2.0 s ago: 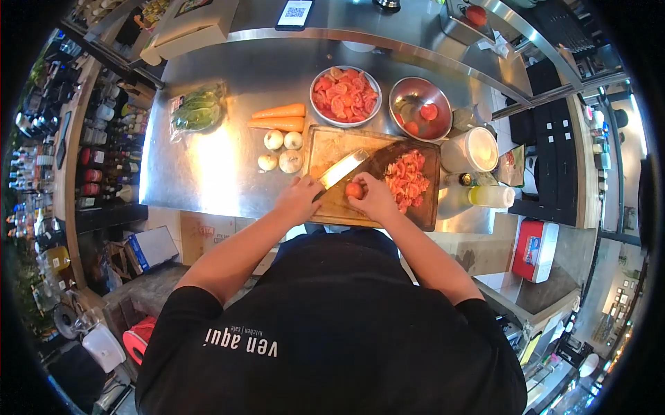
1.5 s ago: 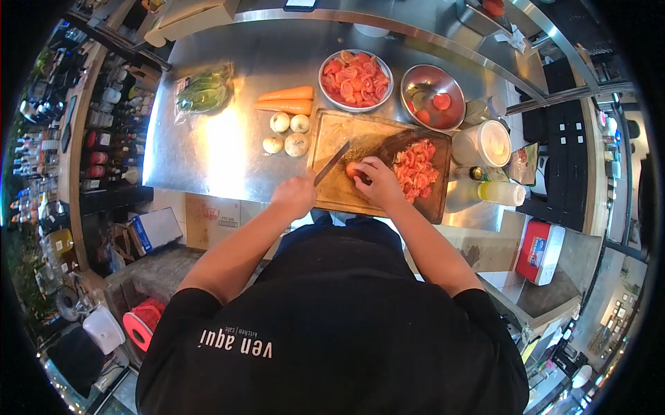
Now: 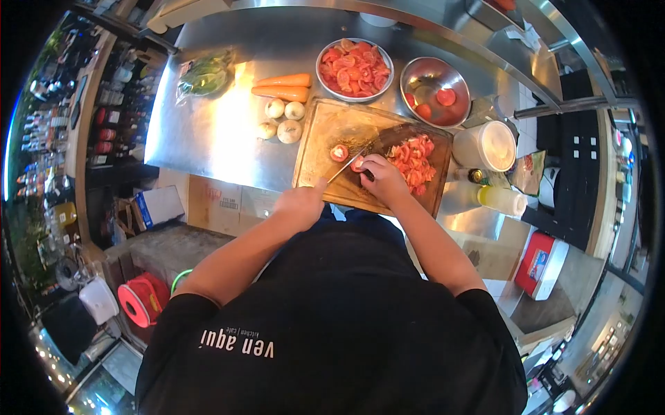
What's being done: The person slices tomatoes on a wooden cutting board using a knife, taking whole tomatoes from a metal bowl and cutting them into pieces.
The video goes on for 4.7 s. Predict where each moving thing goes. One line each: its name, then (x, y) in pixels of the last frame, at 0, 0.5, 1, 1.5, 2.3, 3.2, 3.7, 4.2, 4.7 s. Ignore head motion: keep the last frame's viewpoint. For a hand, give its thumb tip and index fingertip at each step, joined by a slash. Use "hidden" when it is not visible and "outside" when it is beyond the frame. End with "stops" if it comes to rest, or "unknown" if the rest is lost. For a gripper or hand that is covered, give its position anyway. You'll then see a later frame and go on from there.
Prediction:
kitchen knife with black handle: (342, 169) (359, 159) (337, 169) (349, 148) (334, 170) (334, 193) (319, 182) (313, 178) (325, 172)
red tomato: (359, 164) (359, 165) (361, 161) (355, 153) (351, 166) (352, 165) (351, 165) (374, 79) (345, 162)
left hand: (319, 199)/(318, 185) (343, 186)/(340, 175) (325, 198)/(319, 184) (336, 173)/(330, 165) (321, 191)/(314, 188) (320, 210)/(314, 205) (306, 205)/(298, 203) (302, 201)/(294, 198) (313, 194)/(307, 193)
right hand: (364, 171)/(360, 165) (364, 172)/(363, 166) (366, 170)/(363, 162) (360, 153)/(356, 149) (352, 166)/(355, 162) (369, 157)/(369, 155) (356, 172)/(358, 159) (366, 95)/(367, 74) (349, 162)/(350, 158)

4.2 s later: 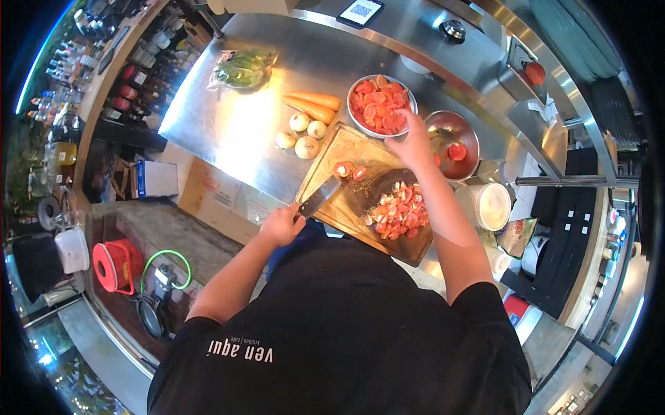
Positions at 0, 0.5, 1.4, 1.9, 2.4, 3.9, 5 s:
kitchen knife with black handle: (318, 197) (330, 194) (338, 205) (328, 216) (311, 202) (340, 190) (337, 196)
red tomato: (399, 121) (351, 190) (353, 191) (347, 192) (340, 189) (355, 184) (353, 194)
left hand: (302, 215)/(295, 211) (315, 211)/(308, 209) (323, 218)/(316, 215) (309, 229)/(301, 227) (297, 219)/(290, 215) (320, 206)/(319, 196) (320, 213)/(315, 207)
right hand: (388, 133)/(394, 115) (355, 191)/(357, 187) (359, 195)/(361, 194) (359, 192)/(358, 187) (342, 191)/(341, 184) (354, 195)/(351, 177) (358, 196)/(360, 195)

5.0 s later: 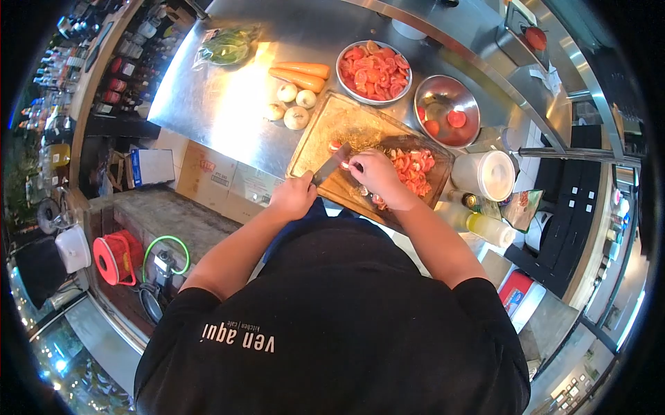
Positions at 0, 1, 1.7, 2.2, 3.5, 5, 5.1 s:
kitchen knife with black handle: (329, 166) (323, 192) (337, 178) (319, 179) (304, 169) (302, 180) (295, 177)
red tomato: (346, 164) (347, 167) (358, 163) (350, 164) (339, 150) (337, 153) (332, 153)
left hand: (313, 184)/(307, 179) (303, 208)/(298, 203) (324, 198)/(318, 189) (300, 199)/(294, 193) (292, 188)/(285, 184) (284, 200)/(280, 197) (281, 197)/(277, 194)
right hand: (351, 165)/(354, 164) (356, 164)/(357, 160) (358, 173)/(362, 171) (366, 164)/(364, 155) (346, 150)/(345, 146) (352, 164)/(356, 161) (335, 154)/(339, 152)

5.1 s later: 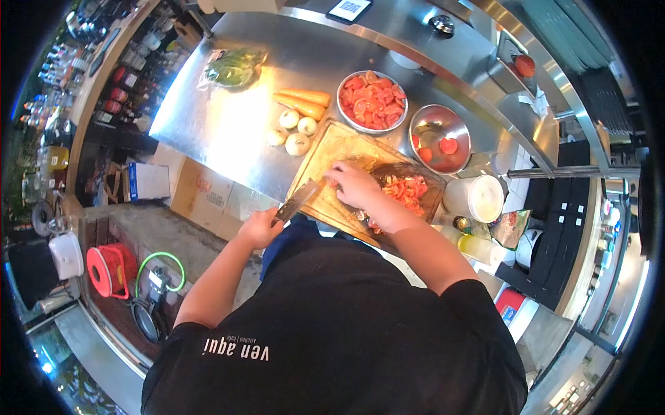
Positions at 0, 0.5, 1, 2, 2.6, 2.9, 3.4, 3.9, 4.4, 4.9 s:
kitchen knife with black handle: (295, 201) (290, 199) (298, 198) (346, 177) (329, 190) (347, 186) (363, 178) (328, 183) (331, 190) (344, 188)
red tomato: (425, 155) (425, 155) (424, 142) (350, 184) (359, 186) (363, 183) (362, 180) (351, 188) (344, 187) (350, 190)
left hand: (281, 220)/(277, 217) (279, 218)/(273, 215) (285, 216)/(282, 211) (327, 203)/(323, 192) (306, 216)/(305, 201) (323, 214)/(319, 204) (340, 201)/(338, 194) (312, 208)/(307, 197) (315, 215)/(310, 207) (328, 206)/(325, 197)
right hand: (335, 180)/(338, 178) (399, 116)/(401, 101) (416, 146)/(425, 128) (352, 183)/(353, 173) (363, 193)/(361, 181) (364, 189)/(365, 184) (363, 189)/(364, 181) (357, 190)/(354, 184) (349, 189)/(348, 183) (353, 192)/(354, 190)

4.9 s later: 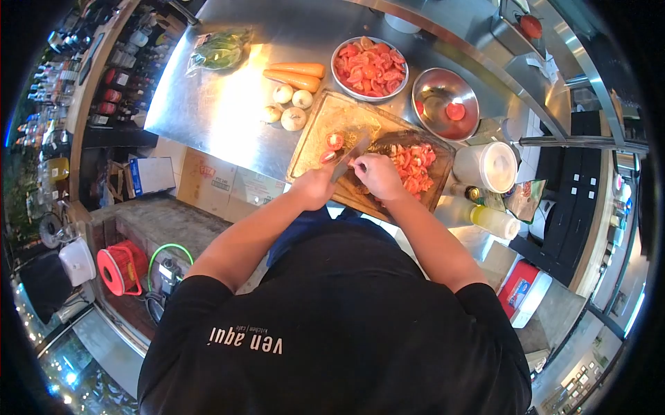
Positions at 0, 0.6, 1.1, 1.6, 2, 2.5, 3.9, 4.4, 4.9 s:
kitchen knife with black handle: (346, 161) (317, 189) (310, 181) (304, 176) (292, 171) (310, 174) (302, 175) (291, 169) (296, 171)
red tomato: (352, 163) (349, 162) (349, 162) (367, 114) (325, 157) (334, 161) (340, 169) (383, 81) (332, 151)
left hand: (331, 181)/(326, 172) (295, 211)/(291, 203) (291, 205)/(288, 197) (288, 201)/(284, 195) (279, 198)/(275, 192) (296, 200)/(291, 194) (288, 202)/(287, 196) (278, 197)/(276, 190) (273, 197)/(270, 188)
right hand: (356, 164)/(357, 163) (370, 165)/(368, 163) (362, 167)/(363, 161) (359, 119)/(369, 99) (332, 152)/(322, 148) (332, 164)/(335, 159) (347, 172)/(339, 159) (380, 87)/(383, 65) (331, 158)/(325, 140)

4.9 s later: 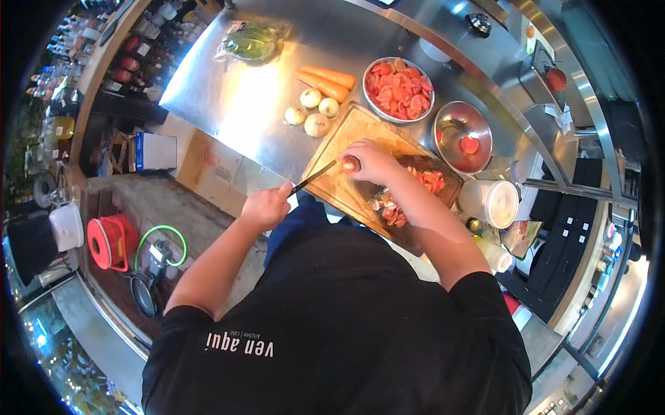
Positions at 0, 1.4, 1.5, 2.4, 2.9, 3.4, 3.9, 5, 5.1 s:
kitchen knife with black handle: (313, 177) (339, 166) (337, 162) (346, 172) (336, 196) (305, 164) (304, 164) (337, 163) (337, 162)
red tomato: (350, 164) (347, 183) (347, 183) (350, 186) (355, 184) (348, 184) (399, 109) (359, 159) (359, 160)
left hand: (286, 199)/(283, 189) (319, 186)/(316, 175) (317, 184)/(314, 174) (330, 189)/(323, 183) (319, 210)/(313, 206) (297, 188)/(291, 186) (294, 187)/(288, 184) (324, 181)/(316, 176) (325, 179)/(318, 174)
right hand: (348, 170)/(345, 152) (366, 173)/(365, 162) (366, 172)/(368, 166) (353, 186)/(356, 186) (359, 184)/(361, 186) (353, 189)/(349, 171) (394, 117)/(396, 105) (361, 160)/(364, 155) (362, 159)/(365, 156)

